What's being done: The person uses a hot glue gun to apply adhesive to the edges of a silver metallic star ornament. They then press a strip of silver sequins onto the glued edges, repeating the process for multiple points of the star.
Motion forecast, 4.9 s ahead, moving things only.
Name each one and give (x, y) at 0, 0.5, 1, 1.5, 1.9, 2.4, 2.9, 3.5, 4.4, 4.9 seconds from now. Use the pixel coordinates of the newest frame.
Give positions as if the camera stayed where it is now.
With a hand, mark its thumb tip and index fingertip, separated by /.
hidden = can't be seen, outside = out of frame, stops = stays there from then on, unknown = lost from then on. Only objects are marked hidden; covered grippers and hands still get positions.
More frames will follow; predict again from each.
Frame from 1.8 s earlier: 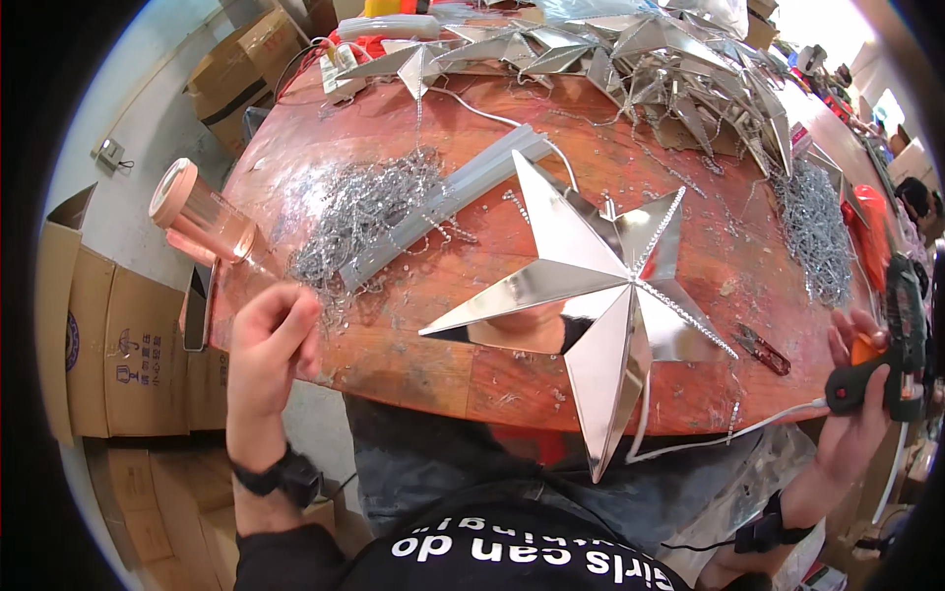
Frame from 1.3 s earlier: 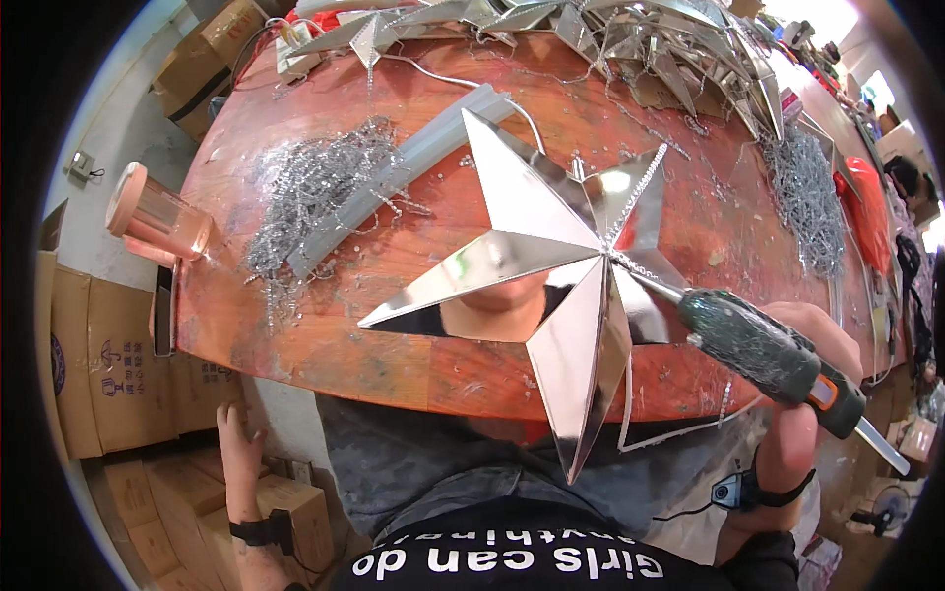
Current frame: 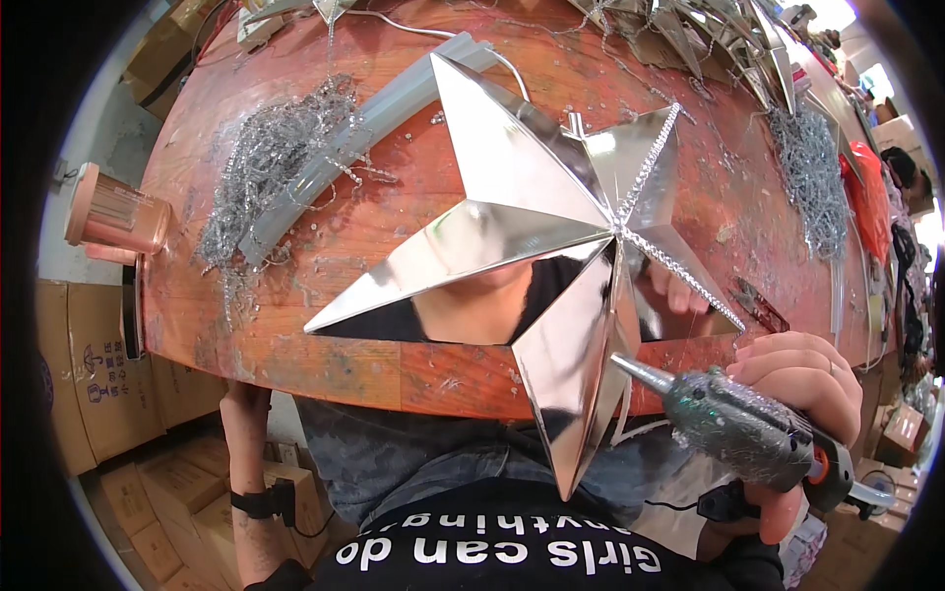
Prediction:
dark green hot glue gun: (746, 428) (735, 439) (725, 489) (700, 505) (755, 448) (806, 305) stops
tangled bunch of silver sequin strips: (273, 163) (273, 163) (273, 163) (273, 163) (273, 163) (273, 163) (273, 163) (273, 163) (228, 91) (285, 149)
left hand: (262, 381)/(255, 376) (262, 384)/(257, 364) (266, 390)/(266, 382) (261, 393)/(264, 376) (260, 395)/(266, 377) (258, 397)/(250, 393) (222, 359)/(208, 345) (207, 234)/(196, 227) unknown
right hand: (742, 572)/(764, 391) (732, 574)/(762, 400) (722, 572)/(743, 442) (702, 585)/(729, 457) (749, 545)/(769, 419) (823, 342)/(845, 308) (522, 502)/(478, 462) (610, 465)/(620, 426) (467, 515)/(419, 487) (439, 447)/(447, 401)

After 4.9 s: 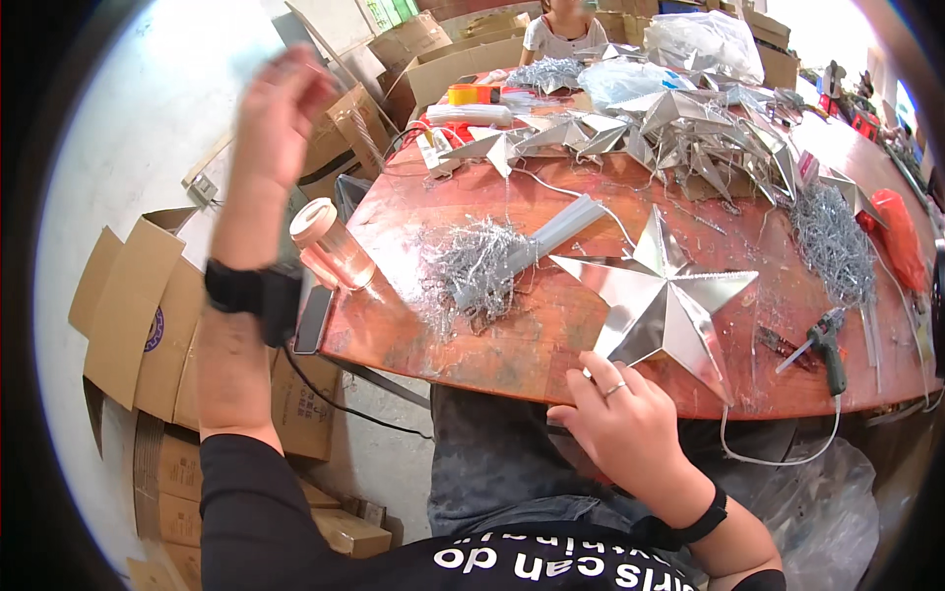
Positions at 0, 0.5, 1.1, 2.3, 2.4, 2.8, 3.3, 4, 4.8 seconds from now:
silver sequin strip: hidden (607, 23) (765, 354) (712, 328) (711, 325) (715, 325) (709, 336) (710, 339) (710, 323)
left hand: (303, 58)/(308, 55) outside (728, 294)/(720, 300) (657, 297)/(649, 282) (666, 294)/(654, 281) (654, 323)/(662, 285) (652, 336)/(652, 286) (649, 324)/(655, 280) (651, 325)/(654, 281)
right hand: (564, 417)/(578, 372) (738, 408)/(743, 221) (785, 418)/(762, 432) (749, 410)/(747, 405) (748, 412)/(747, 407) (778, 390)/(769, 418) (767, 421)/(762, 434) (744, 431)/(749, 435) (754, 412)/(744, 383)

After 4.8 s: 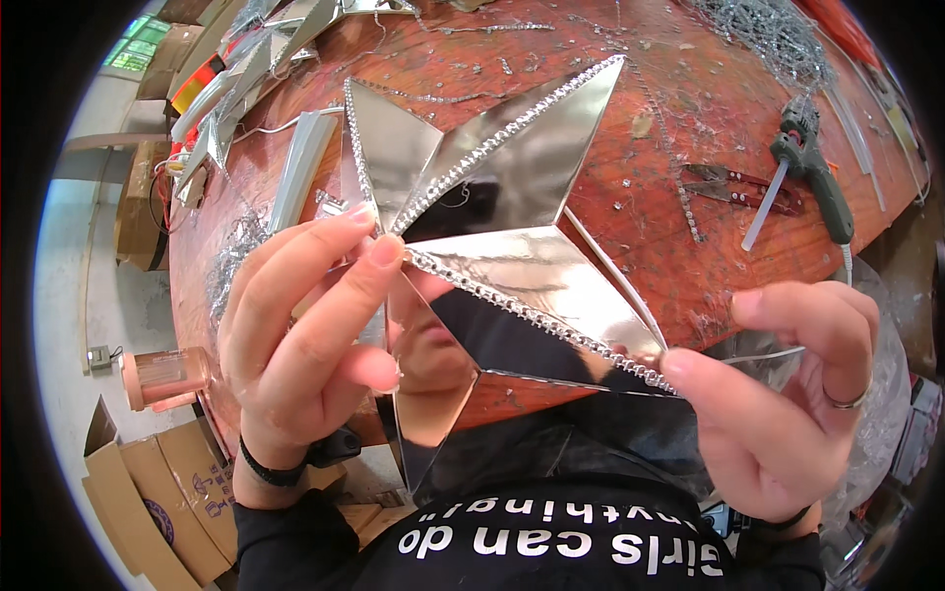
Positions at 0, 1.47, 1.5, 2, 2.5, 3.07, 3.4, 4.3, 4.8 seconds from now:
silver metallic star ornament: (400, 245) (404, 249) (403, 249) (401, 255) (399, 257) (487, 261) stops
dark green hot glue gun: (806, 157) (806, 157) (806, 157) (803, 152) (856, 116) (639, 370) (488, 356) (486, 518) (515, 538)
silver sequin strip: (534, 315) (502, 283) (505, 284) (563, 301) (570, 289) (618, 164) stops
left hand: (407, 362)/(380, 245) (417, 368)/(392, 247) (417, 368)/(392, 247) (442, 357)/(395, 249) (453, 360)/(374, 284) (294, 252)/(300, 245) (290, 254)/(304, 244) (292, 256)/(300, 244) (323, 275)/(293, 271)
right hand: (717, 392)/(682, 373) (686, 351)/(594, 281) (692, 347)/(603, 270) (802, 198)/(822, 157) (865, 174)/(864, 138) unknown

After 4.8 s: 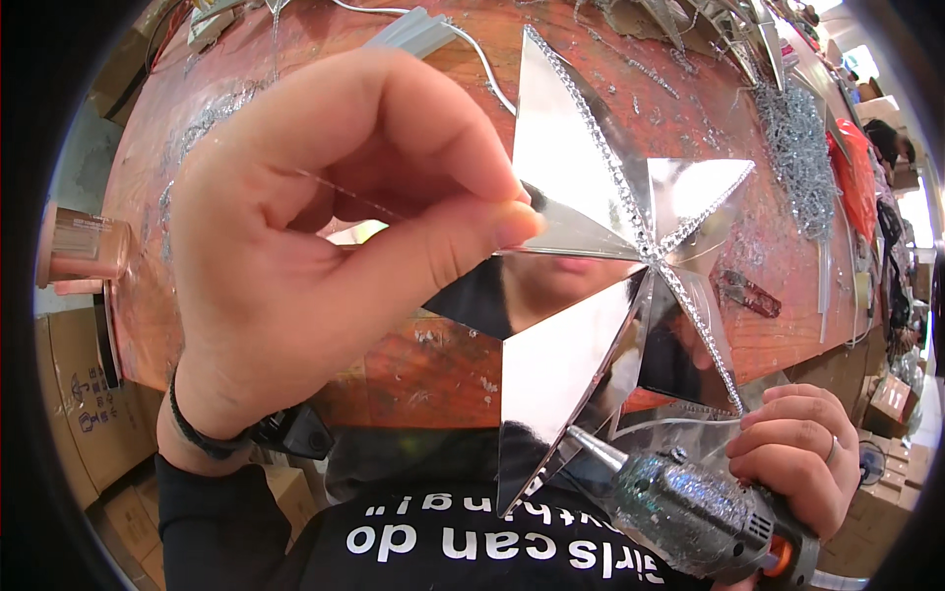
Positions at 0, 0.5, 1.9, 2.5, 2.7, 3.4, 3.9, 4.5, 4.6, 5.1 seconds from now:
dark green hot glue gun: (701, 517) (654, 558) (783, 286) stops
silver sequin strip: hidden hidden hidden hidden hidden (306, 300) (301, 401) (619, 560) (617, 576) (663, 583)
tangled bunch of silver sequin strips: (204, 133) (204, 133) (204, 133) (204, 133) (204, 133) (204, 133) (194, 201) (215, 179) stops
left hand: (490, 213)/(473, 188) (458, 151)/(438, 136) (490, 329)/(507, 302) (263, 450)/(274, 435) (251, 442)/(240, 437) (229, 392)/(218, 372) (243, 236)/(223, 232) (344, 582)/(307, 428) outside/(629, 544) outside/(673, 582)
right hand: (694, 562)/(748, 468) (687, 530)/(710, 512) (776, 327)/(804, 283) (517, 520)/(500, 513) (393, 503)/(351, 486) (331, 338)/(341, 338) (424, 525)/(397, 537) (589, 571)/(630, 563) (588, 574)/outside (651, 582)/(757, 500)

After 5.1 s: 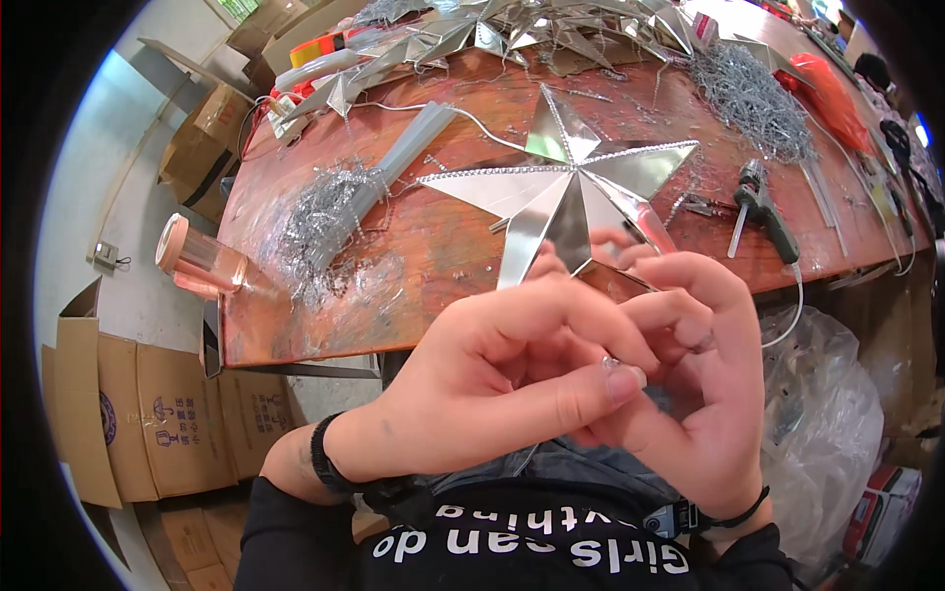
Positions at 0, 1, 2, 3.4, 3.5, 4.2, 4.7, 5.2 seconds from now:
silver metallic star ornament: (576, 167) (576, 167) (582, 170) (587, 188) stops
silver sequin strip: (613, 363) (667, 346) (651, 275) (663, 253) (661, 253) (660, 253) (655, 255) (650, 256)
left hand: (619, 386)/(628, 366) (621, 314)/(593, 293) (557, 185)/(544, 186) (569, 260)/(557, 192) (569, 264)/(558, 193) (574, 254)/(566, 189) stops
right hand: (613, 381)/(663, 256) (651, 382)/(653, 368) (694, 407)/(670, 402) (769, 319)/(762, 341) (760, 317)/(758, 335) (749, 325)/(749, 337) (740, 330)/(742, 343) (737, 322)/(728, 324)

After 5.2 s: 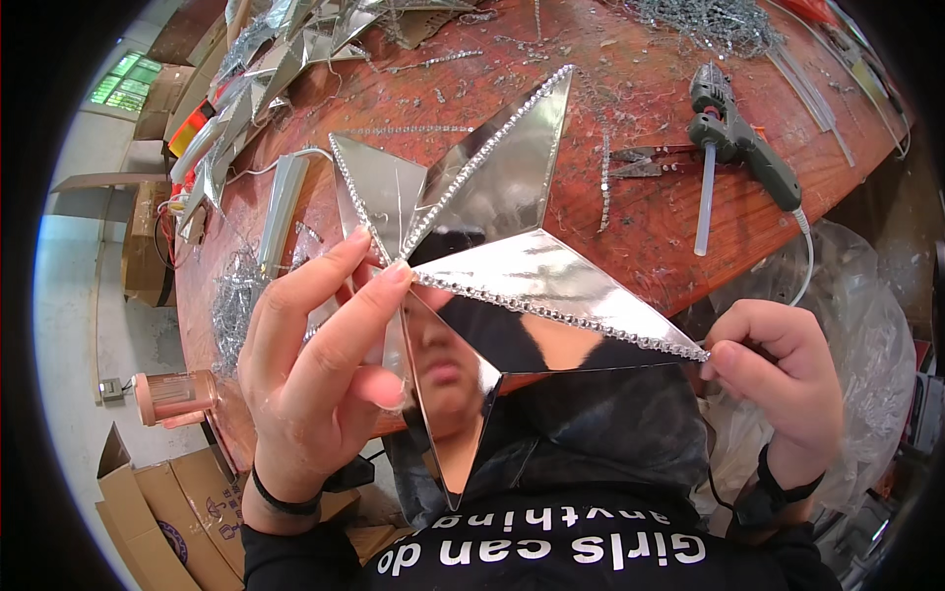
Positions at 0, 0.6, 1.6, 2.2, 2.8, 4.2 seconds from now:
silver metallic star ornament: (409, 270) (421, 267) (445, 263) (445, 265) (446, 255) (488, 263)
dark green hot glue gun: (728, 130) (728, 130) (728, 130) (728, 130) (733, 124) (595, 366)
silver sequin strip: (486, 152) (483, 159) (474, 167) (479, 164) (470, 166) (497, 174)
silver sequin strip: (558, 315) (536, 301) (552, 297) (569, 307) (553, 294) (521, 273)
left hand: (419, 391)/(393, 267) (426, 398)/(395, 271) (435, 385)/(403, 268) (453, 370)/(406, 273) (419, 369)/(347, 245) (210, 262)/(208, 251)
right hand: (722, 343)/(710, 345) (669, 344)/(640, 257) (665, 405)/(658, 297) (708, 338)/(691, 220) (751, 162)/(751, 114) (630, 515)/(711, 305)

